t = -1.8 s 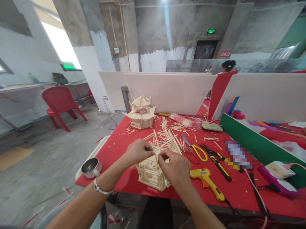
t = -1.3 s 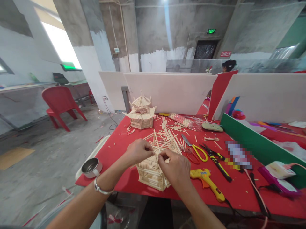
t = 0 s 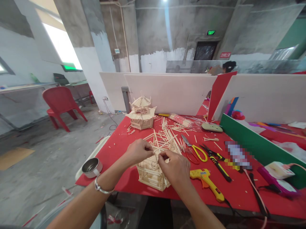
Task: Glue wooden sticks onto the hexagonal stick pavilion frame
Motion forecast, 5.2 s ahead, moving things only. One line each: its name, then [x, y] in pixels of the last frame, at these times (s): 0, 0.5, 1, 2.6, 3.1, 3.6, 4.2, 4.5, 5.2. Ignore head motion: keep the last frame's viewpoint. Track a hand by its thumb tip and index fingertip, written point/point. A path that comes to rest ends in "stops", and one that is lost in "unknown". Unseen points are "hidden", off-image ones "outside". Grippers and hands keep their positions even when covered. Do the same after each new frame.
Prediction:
hexagonal stick pavilion frame: [154, 168] [154, 168] [154, 168] [159, 163] [159, 163] [159, 163] [159, 163] [160, 163] [168, 161]
yellow hot glue gun: [206, 179] [206, 179] [206, 179] [206, 179] [206, 179] [206, 179] [206, 179] [206, 180] [235, 192]
left hand: [153, 153]/[151, 156] [153, 153]/[152, 156] [153, 153]/[151, 156] [170, 199]/[164, 190] [168, 195]/[164, 191] outside/[156, 217] [133, 181]/[133, 174] [139, 181]/[140, 174] [162, 186]/[160, 182]
right hand: [162, 156]/[160, 157] [162, 156]/[160, 157] [162, 156]/[160, 157] outside unknown

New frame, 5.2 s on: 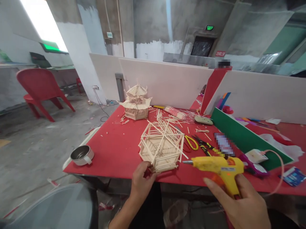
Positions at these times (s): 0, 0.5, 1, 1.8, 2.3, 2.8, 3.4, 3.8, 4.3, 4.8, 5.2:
yellow hot glue gun: [224, 170] [193, 158] [191, 158] [190, 158] [190, 158] [191, 157] [180, 147] [167, 139] [160, 138] [162, 138] [167, 139]
left hand: [155, 172]/[153, 168] [152, 173]/[150, 168] [154, 171]/[153, 166] [155, 167]/[155, 155] [154, 166]/[155, 155] [154, 167]/[154, 155] [153, 167]/[152, 154] stops
right hand: [207, 178]/[219, 181] [190, 166]/[197, 162] [190, 167]/[194, 168] [190, 167]/[194, 171] [192, 168]/[195, 170] [194, 168]/[195, 169] [189, 156]/[188, 151] [181, 146]/[182, 145] [172, 141]/[171, 138] [177, 142]/[174, 139] [180, 143]/[180, 141]

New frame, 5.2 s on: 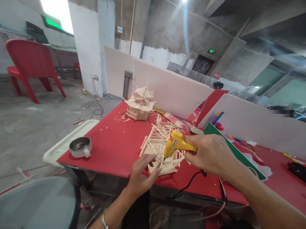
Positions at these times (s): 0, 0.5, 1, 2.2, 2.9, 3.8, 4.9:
yellow hot glue gun: [177, 143] [177, 145] [181, 144] [179, 145] [182, 148] [213, 147] [197, 171]
left hand: [158, 169]/[157, 156] [158, 168]/[158, 155] [159, 167]/[160, 155] [159, 167]/[159, 155] [158, 169]/[160, 155] [152, 163]/[143, 144] [153, 166]/[153, 163]
right hand: [190, 149]/[188, 147] [191, 152]/[190, 150] [194, 152]/[190, 149] [192, 152]/[190, 150] [195, 157]/[191, 153] [218, 153]/[217, 157] [203, 179]/[198, 176]

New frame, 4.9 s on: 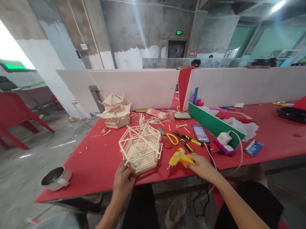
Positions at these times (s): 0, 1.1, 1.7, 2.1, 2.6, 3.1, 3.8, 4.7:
yellow hot glue gun: [181, 158] [173, 161] stops
clear plastic ruler: hidden [159, 131] [108, 159] [119, 133] [130, 124] [129, 125] [132, 128] [134, 116]
left hand: [136, 171]/[136, 168] [115, 166]/[115, 162] [125, 174]/[124, 141] [132, 135]/[128, 128] [127, 125]/[122, 129] [131, 127]/[125, 129] [133, 126]/[126, 129] [133, 116]/[131, 117]
right hand: [186, 164]/[182, 162] [165, 133]/[167, 133] [152, 159]/[157, 162] [143, 116]/[145, 110] [137, 105]/[140, 100] [155, 125]/[155, 123] [174, 135]/[171, 135] [142, 108]/[141, 100]

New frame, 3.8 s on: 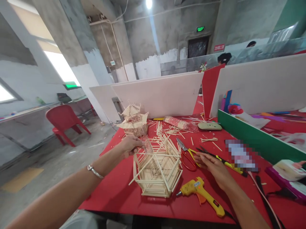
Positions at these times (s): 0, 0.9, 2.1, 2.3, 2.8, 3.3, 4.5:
clear plastic ruler: [147, 144] [149, 133] [167, 137] [167, 141] [167, 146] [166, 149] [163, 150]
left hand: [149, 143]/[142, 145] [148, 133]/[146, 134] [125, 140]/[129, 140] [129, 145]/[132, 144] [135, 150]/[138, 148] stops
right hand: [200, 156]/[196, 154] [158, 125]/[157, 114] [180, 150]/[177, 137] [178, 153]/[175, 140] [185, 156]/[182, 143] [186, 155]/[183, 144] [183, 156]/[182, 144]

